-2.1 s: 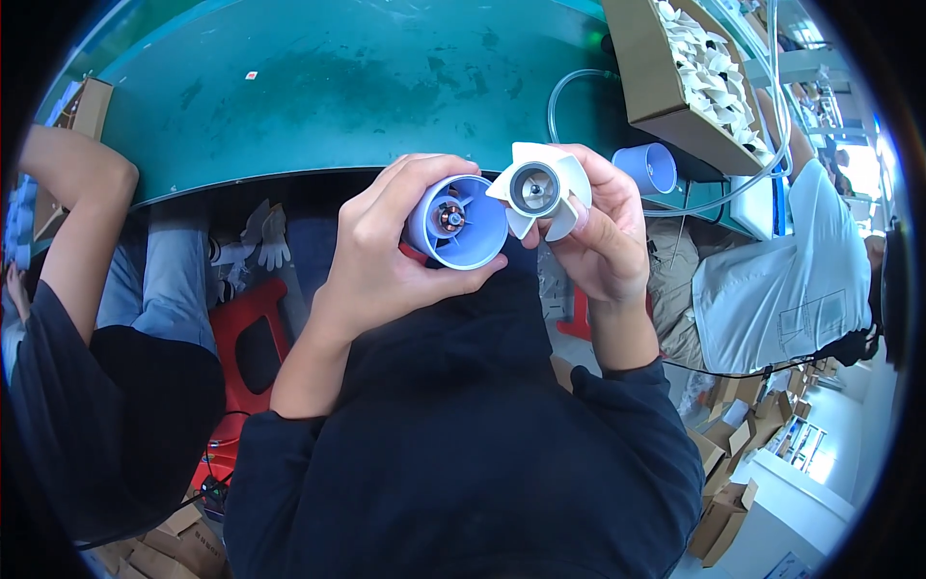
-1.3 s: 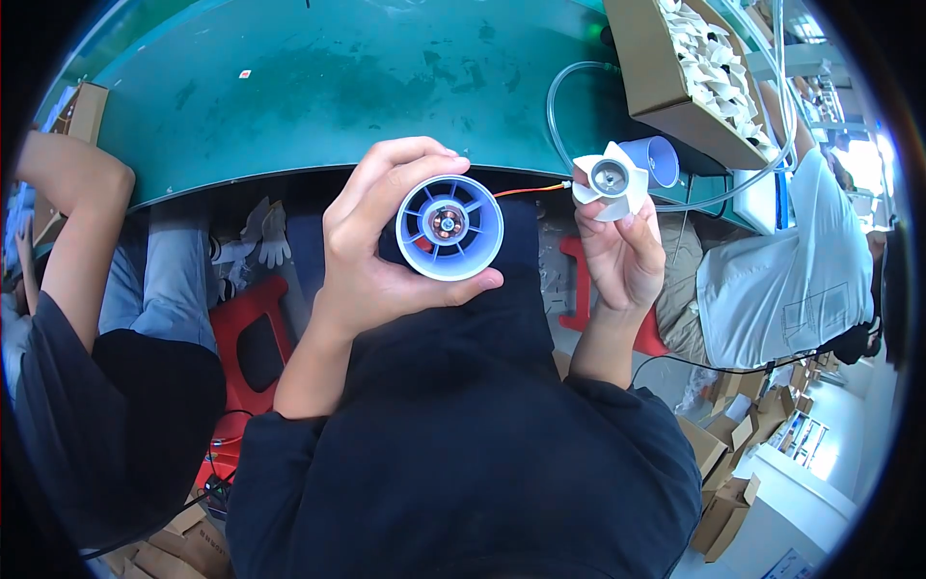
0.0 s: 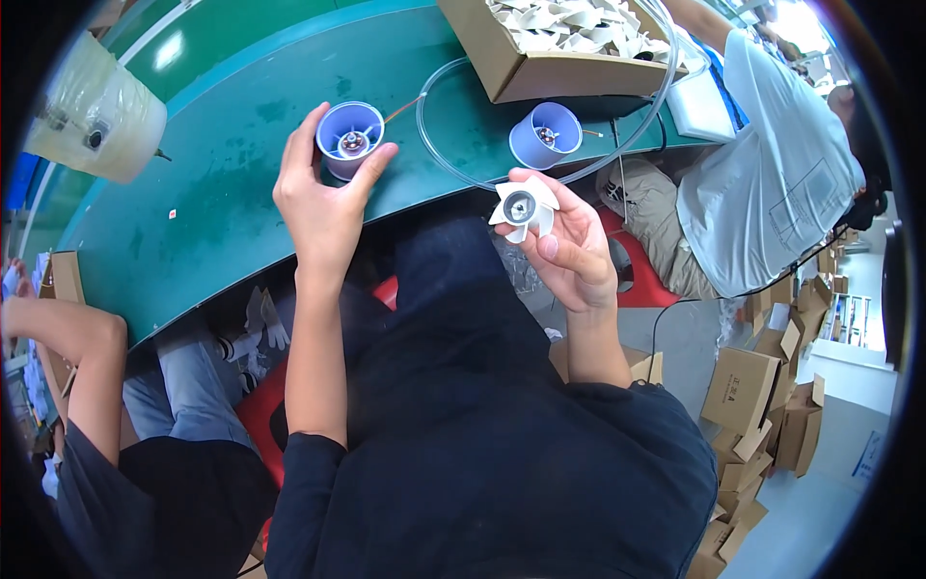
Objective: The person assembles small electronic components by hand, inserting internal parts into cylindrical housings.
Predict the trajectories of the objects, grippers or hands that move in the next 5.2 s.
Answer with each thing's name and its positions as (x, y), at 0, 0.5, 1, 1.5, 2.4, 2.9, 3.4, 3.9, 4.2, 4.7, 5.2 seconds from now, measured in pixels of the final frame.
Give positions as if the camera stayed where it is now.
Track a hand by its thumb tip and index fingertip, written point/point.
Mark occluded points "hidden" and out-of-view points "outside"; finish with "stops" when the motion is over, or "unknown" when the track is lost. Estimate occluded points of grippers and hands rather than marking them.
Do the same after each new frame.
lavender cylindrical fan housing with motor: (546, 136) (546, 136) (538, 142) (517, 167) (466, 228) (466, 232) (462, 233) (459, 233) (460, 231) (454, 232) (448, 231)
white plastic fan impeller: (522, 208) (601, 220) (631, 222) (619, 211) (479, 236) (470, 239) (476, 245) (464, 243) (462, 240) (453, 239) (453, 243)
left hand: (381, 148)/(327, 111) (503, 197)/(467, 137) (550, 169)/(523, 116) (523, 194)/(498, 141) (471, 259)/(447, 198) (471, 264)/(444, 204) unknown
right hand: (547, 246)/(512, 170) (623, 260)/(589, 171) (653, 259)/(633, 187) (655, 248)/(633, 182) (521, 265)/(497, 237) (509, 248)/(472, 231) (499, 239)/(472, 219) (497, 249)/(463, 229) (492, 251)/(458, 231) (480, 252)/(448, 231) (483, 253)/(452, 223)

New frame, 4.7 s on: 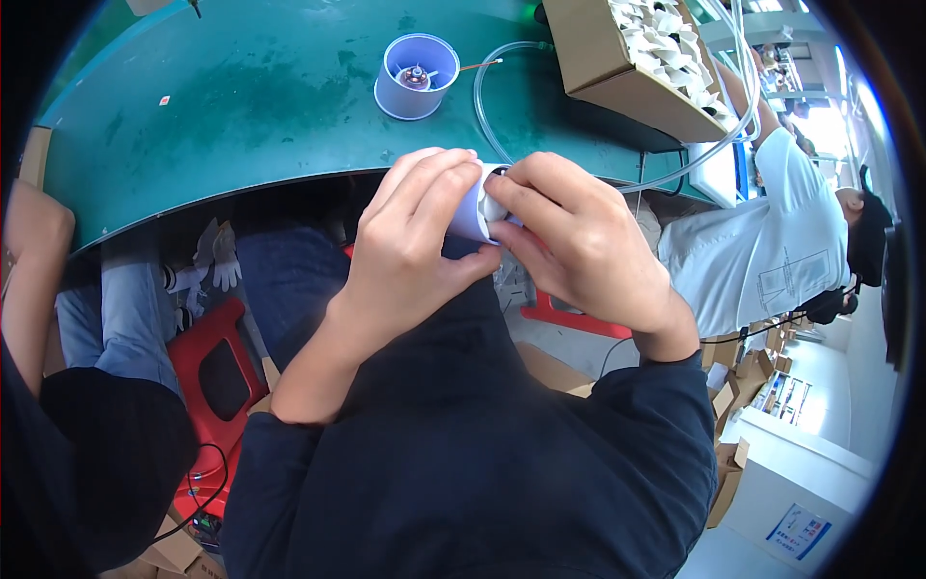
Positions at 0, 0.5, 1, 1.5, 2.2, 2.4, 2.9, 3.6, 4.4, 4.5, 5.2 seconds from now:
lavender cylindrical fan housing with motor: (417, 77) (417, 77) (417, 77) (417, 77) (417, 77) (417, 77) (417, 77) (459, 91) (550, 85) (553, 83) (537, 89)
lavender cylindrical fan housing with motor: (476, 203) (467, 201) (461, 200) (450, 210) (534, 142) (557, 138) (574, 138) stops
white plastic fan impeller: (495, 206) (498, 209) (541, 183) (651, 188) (669, 234) (671, 236) (663, 234) (653, 216) (668, 218) (664, 217) (608, 198)
left hand: (477, 234)/(479, 168) (466, 235)/(460, 169) (475, 237)/(445, 161) (470, 248)/(436, 165) (541, 170)/(537, 96) (569, 166)/(542, 63) (526, 186)/(478, 85) (489, 115)/(419, 9) (563, 124)/(550, 16) (562, 123)/(543, 14) unknown
right hand: (514, 229)/(497, 195) (523, 229)/(511, 187) (575, 207)/(539, 155) (680, 217)/(623, 159) (692, 262)/(662, 209) (693, 264)/(671, 213) (684, 258)/(664, 214) (683, 246)/(647, 194) (691, 243)/(661, 198) (687, 240)/(657, 196) (637, 222)/(600, 174)

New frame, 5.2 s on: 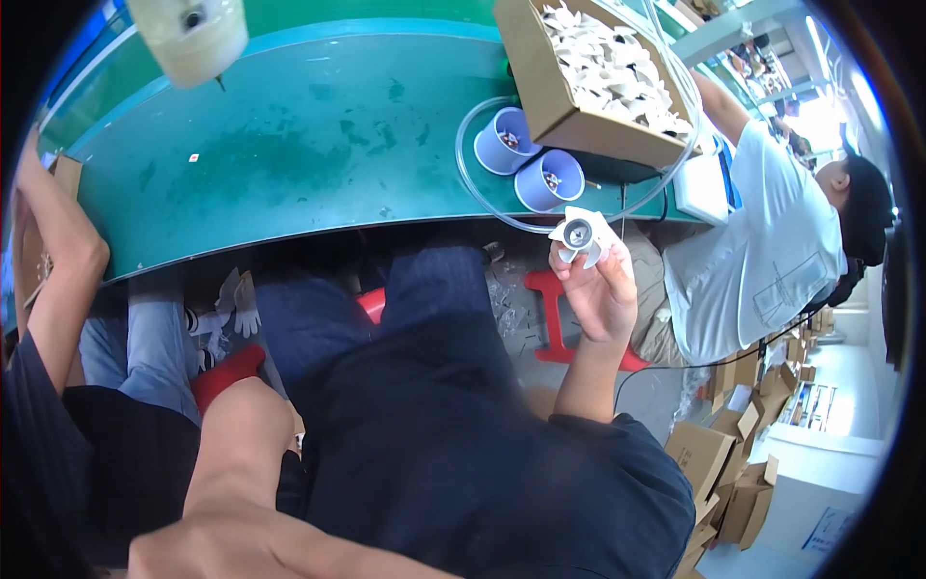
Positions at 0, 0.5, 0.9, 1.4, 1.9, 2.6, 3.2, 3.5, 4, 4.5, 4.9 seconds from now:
white plastic fan impeller: (580, 236) (568, 241) (562, 238) (561, 238) (553, 234) (554, 234) (547, 238) (476, 233) (426, 285) (409, 292) (405, 143)
right hand: (609, 255)/(573, 215) (597, 258)/(563, 221) (585, 252)/(555, 220) (590, 253)/(554, 217) (577, 248)/(547, 217) (575, 245)/(549, 216) (565, 253)/(535, 214) (498, 255)/(473, 208) (453, 302)/(429, 251) (441, 301)/(417, 253) (417, 313)/(417, 289)

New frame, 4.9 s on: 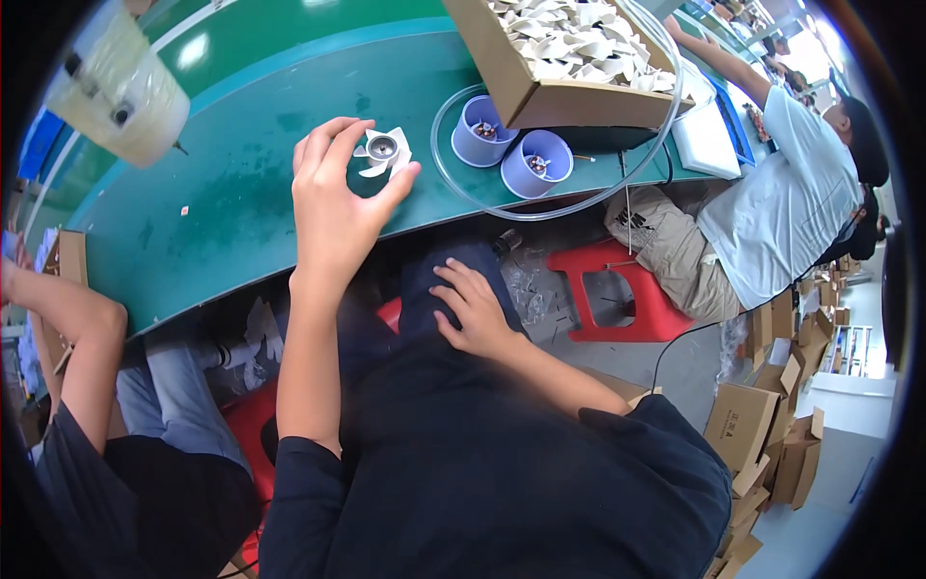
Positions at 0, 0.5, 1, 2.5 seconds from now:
white plastic fan impeller: (383, 151) (405, 93) (431, 65) (437, 66)
left hand: (401, 168)/(367, 125) (415, 116)/(400, 76) (440, 83)/(428, 41) (390, 361)/(361, 303)
right hand: (440, 313)/(435, 290) (441, 303)/(438, 291) (451, 295)/(448, 286) (380, 396)/(383, 383)

